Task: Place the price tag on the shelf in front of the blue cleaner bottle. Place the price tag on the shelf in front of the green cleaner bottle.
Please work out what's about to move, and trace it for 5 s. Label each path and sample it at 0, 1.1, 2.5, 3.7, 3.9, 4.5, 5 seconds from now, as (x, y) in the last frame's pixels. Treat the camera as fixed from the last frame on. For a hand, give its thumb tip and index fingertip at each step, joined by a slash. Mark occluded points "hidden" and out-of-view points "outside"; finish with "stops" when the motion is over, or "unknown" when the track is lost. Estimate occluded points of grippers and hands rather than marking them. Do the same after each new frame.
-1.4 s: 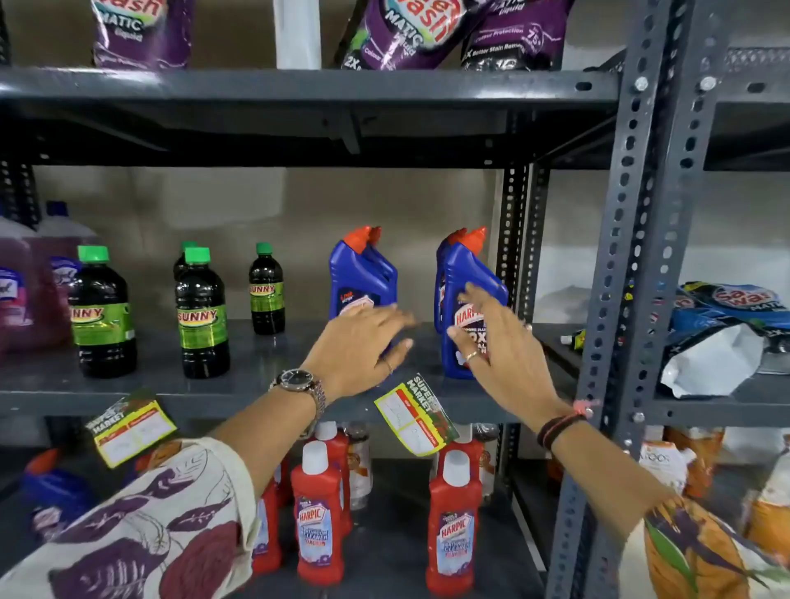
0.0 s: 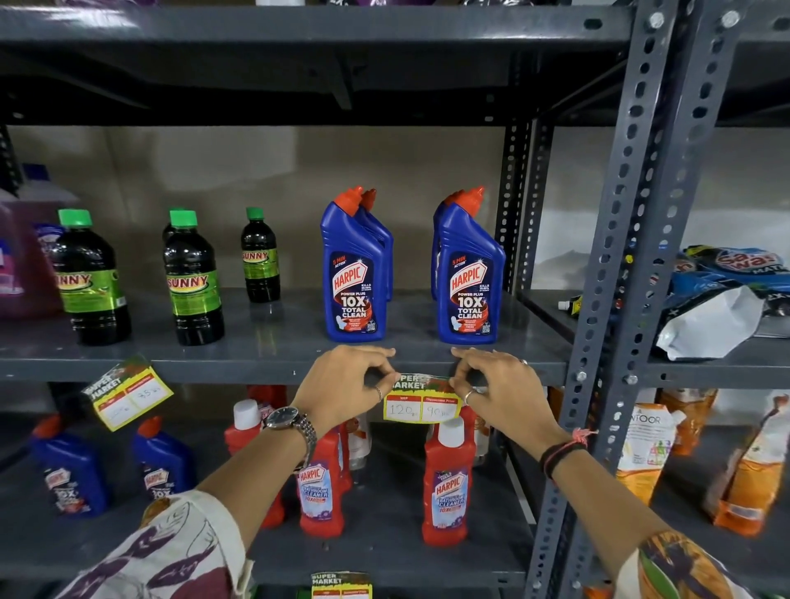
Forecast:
yellow supermarket price tag: (421, 400) (425, 392) (321, 388) (321, 388) (321, 388) (321, 388) hidden
yellow supermarket price tag: (127, 394) (127, 394) (110, 393) (126, 389) (129, 390) (146, 389) (182, 389)
left hand: (396, 378)/(394, 376) (402, 369)/(393, 358) (89, 394)/(86, 387) (85, 364)/(79, 363) (91, 364)/(81, 359) (89, 366)/(76, 355) outside
right hand: (453, 383)/(459, 380) (451, 368)/(465, 361) (132, 359)/(132, 358) (140, 366)/(139, 368) (122, 365)/(140, 357) (154, 358)/(151, 351) outside

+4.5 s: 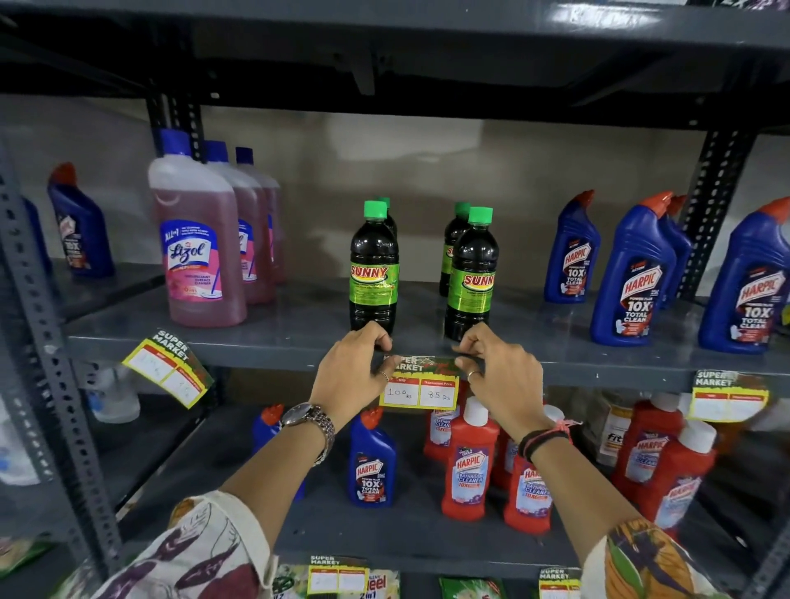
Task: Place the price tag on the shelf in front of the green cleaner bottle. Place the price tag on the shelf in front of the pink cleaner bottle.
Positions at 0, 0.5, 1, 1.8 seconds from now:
yellow supermarket price tag: (420, 384) (449, 385) stops
yellow supermarket price tag: (168, 368) (168, 368) (134, 370) (128, 376)
left hand: (396, 360)/(386, 349) (202, 338)/(206, 332) (157, 336)/(158, 334) (145, 358)/(145, 356)
right hand: (463, 356)/(466, 349) (338, 367)/(336, 351) (205, 390)/(216, 381) (200, 369)/(213, 371)

